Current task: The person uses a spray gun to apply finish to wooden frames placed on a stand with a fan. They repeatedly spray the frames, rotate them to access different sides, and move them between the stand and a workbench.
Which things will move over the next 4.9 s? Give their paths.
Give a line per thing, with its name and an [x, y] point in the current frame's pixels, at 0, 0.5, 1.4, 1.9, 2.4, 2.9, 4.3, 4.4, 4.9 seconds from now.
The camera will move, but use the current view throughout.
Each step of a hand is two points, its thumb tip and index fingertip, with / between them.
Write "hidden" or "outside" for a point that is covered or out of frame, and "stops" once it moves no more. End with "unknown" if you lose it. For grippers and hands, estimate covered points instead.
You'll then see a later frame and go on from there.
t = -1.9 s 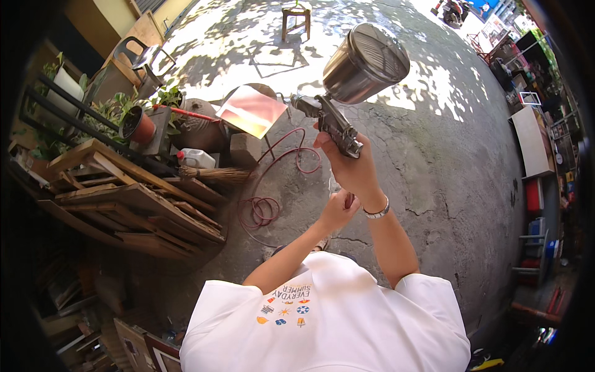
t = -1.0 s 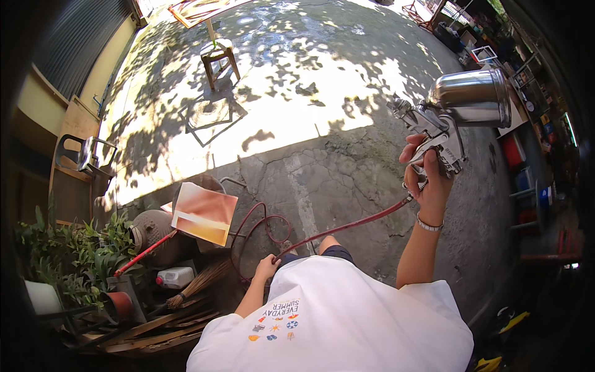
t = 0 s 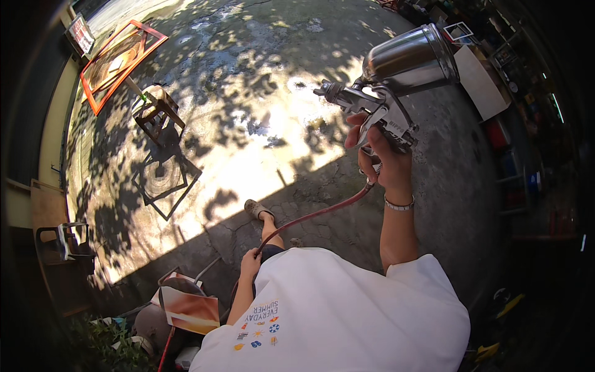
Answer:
metal spray gun with cup: [386, 93] [280, 10] outside outside [196, 5] [186, 13] outside outside [169, 48]
red air hose: [311, 215] [267, 142] [235, 56] [191, 78] [160, 90] [150, 85] [190, 69] [187, 73] [137, 121]
large orange-red wooden frame: [119, 61] [119, 61] [119, 61] [119, 61] [123, 68] [128, 73] stops
left hand: [260, 253]/[257, 251] [239, 203]/[241, 200] [229, 117]/[231, 127] [115, 160]/[119, 161] [84, 110]/[84, 113] [88, 111]/[87, 113] [155, 143]/[158, 154] [148, 149]/[151, 160] [95, 187]/[102, 197]
right hand: [373, 129]/[352, 121] [268, 30]/[265, 36] outside [224, 0]/[231, 3] [188, 18]/[197, 20] [178, 27]/[184, 28] [220, 2]/[222, 2] [215, 8]/[217, 8] [160, 68]/[165, 67]

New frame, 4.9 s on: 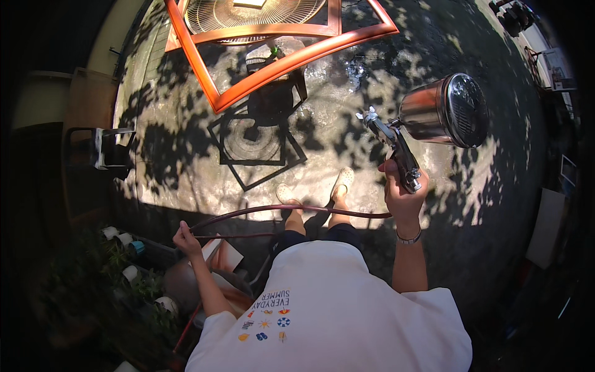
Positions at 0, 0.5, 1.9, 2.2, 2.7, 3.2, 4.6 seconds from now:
metal spray gun with cup: [416, 132] [281, 193] [484, 71] [422, 102] [283, 185] [375, 107] [445, 15]
red air hose: [293, 206] [216, 237] [353, 146] [295, 197] [203, 233] [237, 220] [362, 218]
left hand: [182, 221]/[192, 235] [142, 239]/[153, 248] [210, 192]/[211, 207] [169, 198]/[180, 213] [131, 205]/[141, 219] [145, 193]/[153, 207] [320, 263]/[321, 267]
right hand: [382, 163]/[389, 165] [263, 228]/[270, 216] [465, 74]/[458, 80] [397, 126]/[396, 134] [259, 214]/[271, 206] [341, 146]/[347, 148] [427, 49]/[422, 31]

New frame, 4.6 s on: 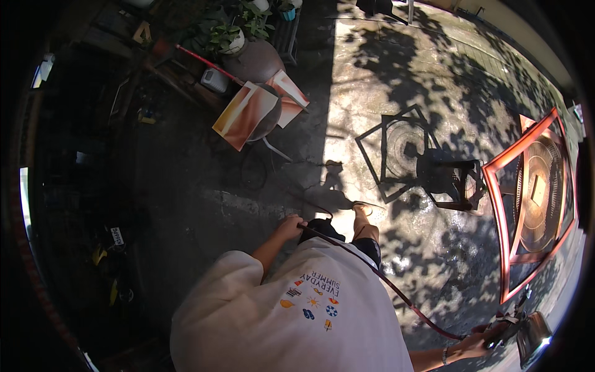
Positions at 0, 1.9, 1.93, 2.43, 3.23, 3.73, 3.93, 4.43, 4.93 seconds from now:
metal spray gun with cup: [519, 330] [110, 107] [110, 106] [116, 74] [127, 33] [135, 13] [141, 7] outside outside
red air hose: [381, 277] [139, 173] [138, 172] [137, 129] [143, 70] [149, 46] [154, 37] [158, 17] [153, 10]
left hand: [305, 224]/[298, 225] [157, 212]/[157, 215] [156, 210]/[156, 213] [150, 170]/[152, 175] [158, 98]/[159, 100] [163, 71]/[165, 72] [166, 64]/[168, 66] [163, 37]/[163, 38] [151, 27]/[152, 27]
right hand: [503, 320]/[511, 316] [111, 119]/[116, 119] [111, 117]/[115, 118] [117, 84]/[120, 83] [127, 38]/[131, 37] [136, 18]/[139, 16] [140, 11]/[144, 10] outside outside

